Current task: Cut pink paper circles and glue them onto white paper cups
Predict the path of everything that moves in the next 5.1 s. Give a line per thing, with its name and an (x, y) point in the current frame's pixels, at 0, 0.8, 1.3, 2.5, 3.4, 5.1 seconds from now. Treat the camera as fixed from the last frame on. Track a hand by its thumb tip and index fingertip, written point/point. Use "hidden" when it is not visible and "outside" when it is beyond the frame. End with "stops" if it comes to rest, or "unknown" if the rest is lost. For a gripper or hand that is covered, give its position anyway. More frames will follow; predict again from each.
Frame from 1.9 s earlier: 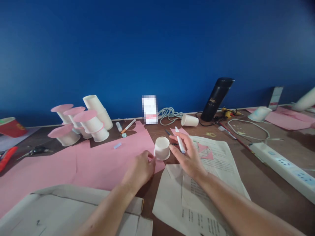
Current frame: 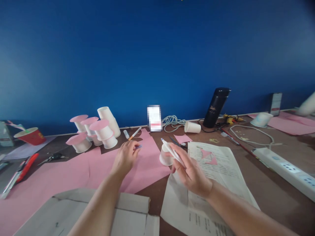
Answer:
white glue pen: (172, 151) (163, 159) (170, 162) (139, 135) stops
small translucent glue cap: (138, 147) (155, 154) hidden hidden hidden hidden
black-handled scissors: (176, 141) (176, 141) (176, 141) (179, 148) (185, 137) (181, 144)
pink paper sheet: (139, 165) (139, 165) (139, 165) (139, 165) (139, 165) (122, 137)
left hand: (137, 148)/(138, 146) (152, 153)/(156, 152) (156, 158)/(161, 157) (132, 150)/(126, 149) (135, 150)/(128, 148) (102, 132)/(100, 134)
right hand: (175, 162)/(169, 146) (170, 165)/(162, 155) (171, 164)/(168, 159) (182, 152)/(182, 147) (187, 140)/(182, 137) (183, 147)/(178, 137)

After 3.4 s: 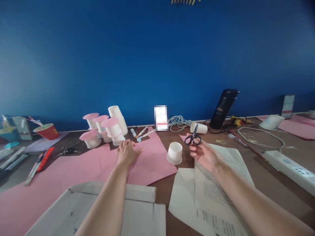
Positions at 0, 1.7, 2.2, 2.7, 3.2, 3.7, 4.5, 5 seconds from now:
black-handled scissors: (193, 136) (189, 143) (197, 141) (197, 141) (198, 142) (199, 142) (201, 143) (196, 146)
pink paper sheet: (145, 161) (133, 134) (152, 145) (159, 155) (160, 154) (152, 155) (156, 155) (160, 152)
left hand: (142, 148)/(135, 145) (115, 129)/(112, 131) (132, 132)/(129, 133) (145, 139)/(144, 139) (141, 138)/(139, 134) (185, 167)/(186, 169) (202, 174)/(191, 167) (190, 171)/(191, 161)
right hand: (195, 140)/(190, 136) (191, 146)/(185, 136) (198, 142)/(190, 137) (191, 145)/(186, 140) (191, 144)/(188, 140) (191, 142)/(186, 137) (192, 144)/(189, 136) (188, 149)/(185, 144)

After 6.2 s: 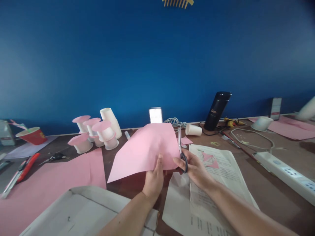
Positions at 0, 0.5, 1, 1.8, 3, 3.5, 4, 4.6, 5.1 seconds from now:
black-handled scissors: (182, 155) (182, 154) (182, 153) (180, 155) (172, 165) (172, 167) (173, 163) stops
pink paper sheet: (146, 149) (147, 149) (146, 149) (138, 144) (136, 139) (139, 141) (140, 147) stops
left hand: (159, 157)/(164, 161) (163, 155)/(167, 174) (161, 155)/(167, 166) (151, 149)/(158, 159) (147, 147)/(154, 154) (150, 148)/(160, 158) stops
right hand: (173, 159)/(172, 155) (175, 156)/(176, 159) (177, 153)/(182, 162) (173, 157)/(172, 152) (166, 166)/(165, 168) (165, 166)/(164, 170) (168, 161)/(167, 167) stops

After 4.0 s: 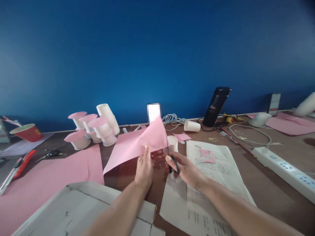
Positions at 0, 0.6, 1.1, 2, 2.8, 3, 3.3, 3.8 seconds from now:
left hand: (148, 145)/(158, 151) (149, 145)/(159, 152) (147, 145)/(157, 152) (158, 149)/(158, 153) (163, 151)/(166, 154) (162, 150)/(166, 155) (162, 150)/(165, 154) (162, 150)/(162, 156)
right hand: (166, 156)/(165, 162) (166, 157)/(166, 162) (166, 158)/(166, 162) (161, 167)/(161, 167) (163, 162)/(161, 162) stops

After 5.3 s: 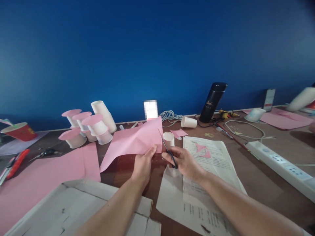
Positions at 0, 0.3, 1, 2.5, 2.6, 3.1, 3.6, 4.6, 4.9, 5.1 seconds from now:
pink paper sheet: (134, 140) (135, 139) (137, 137) (143, 134) stops
right hand: (162, 154)/(166, 160) (163, 155)/(164, 160) (163, 155)/(163, 159) (163, 156)/(163, 159) (163, 156)/(163, 158) (163, 155)/(162, 157) (162, 157)/(161, 158) stops

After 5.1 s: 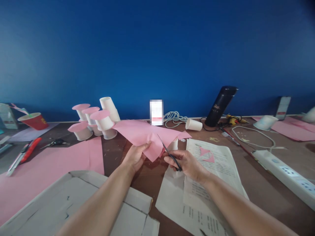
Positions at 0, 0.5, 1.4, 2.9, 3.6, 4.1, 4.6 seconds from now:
pink paper sheet: (148, 134) (149, 134) (151, 132) (153, 131) (156, 129) stops
left hand: (152, 141)/(151, 138) (151, 139)/(150, 135) (150, 145)/(151, 142) (149, 141)/(149, 138) (155, 140)/(159, 141) (157, 142)/(153, 139) (156, 143)/(151, 136)
right hand: (164, 158)/(162, 159) (165, 160)/(164, 161) (162, 162)/(162, 166) (162, 161)/(162, 163) (164, 156)/(163, 157) (163, 159)/(164, 162) (165, 158)/(163, 158)

